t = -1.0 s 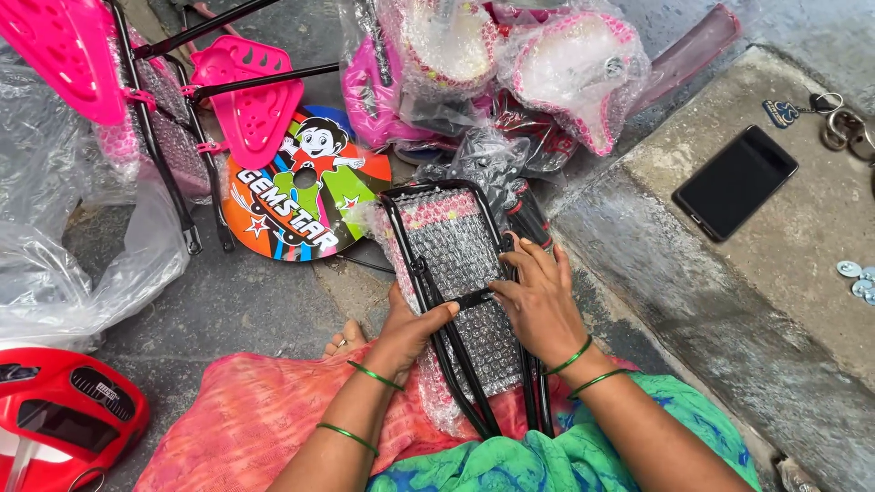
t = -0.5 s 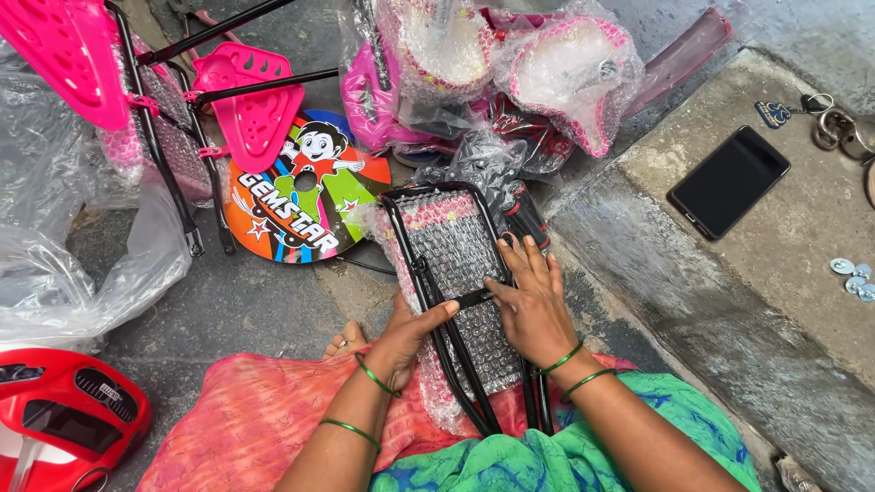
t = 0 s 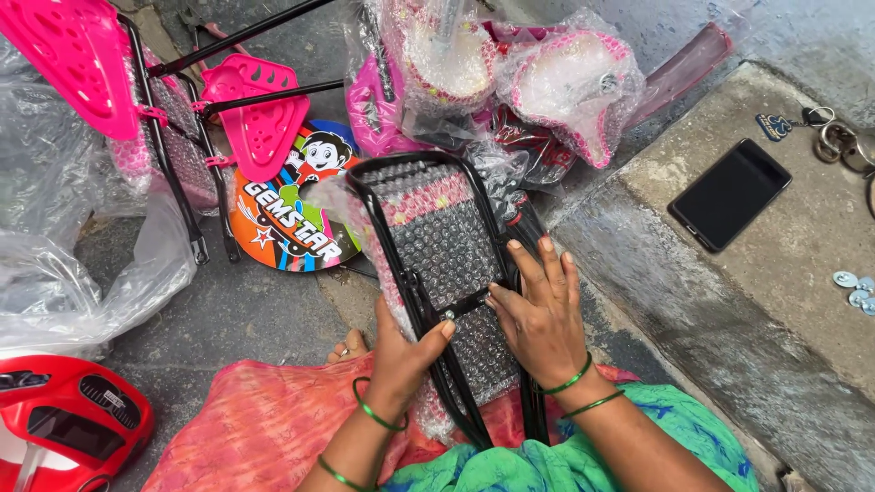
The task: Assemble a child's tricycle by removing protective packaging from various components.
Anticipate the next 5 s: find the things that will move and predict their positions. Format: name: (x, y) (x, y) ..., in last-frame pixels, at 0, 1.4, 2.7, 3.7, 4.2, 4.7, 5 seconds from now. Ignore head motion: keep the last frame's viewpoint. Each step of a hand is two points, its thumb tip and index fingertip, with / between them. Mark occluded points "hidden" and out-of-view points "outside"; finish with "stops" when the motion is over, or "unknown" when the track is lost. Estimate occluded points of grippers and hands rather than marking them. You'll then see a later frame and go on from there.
black metal carrier frame with bubble-wrapped seat: (437, 284) (439, 278) (377, 275) (357, 266) (342, 295) (402, 331) (401, 332)
left hand: (449, 325)/(415, 285) (464, 351)/(405, 301) (381, 326)/(332, 283) (418, 357)/(328, 320) (410, 378)/(332, 330) (425, 376)/(372, 344) (430, 375)/(377, 344)
right hand: (490, 305)/(492, 291) (507, 317)/(509, 304) (531, 354)/(530, 353) (501, 326)/(501, 310) (482, 294)/(478, 282) (486, 309)/(473, 294) (459, 315)/(446, 305)

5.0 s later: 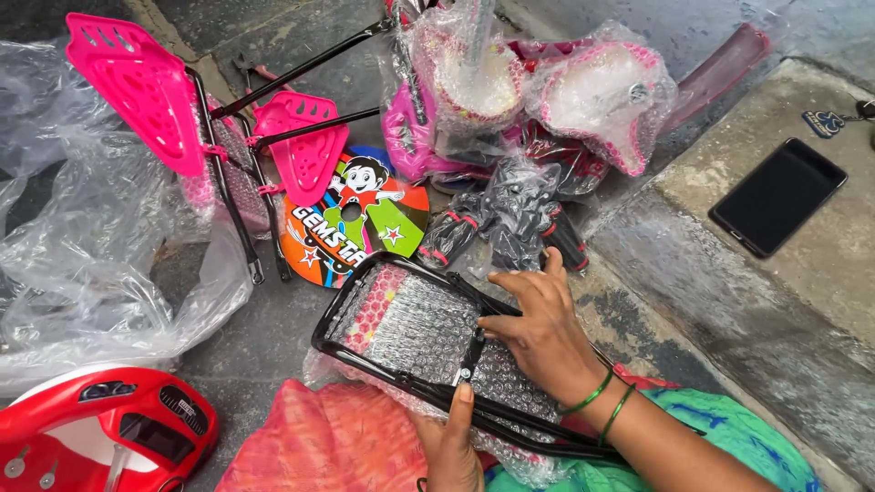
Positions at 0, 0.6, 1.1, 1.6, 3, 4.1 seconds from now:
black metal carrier frame with bubble-wrapped seat: (440, 348) (432, 342) (430, 343) (429, 338) (422, 333) (419, 337)

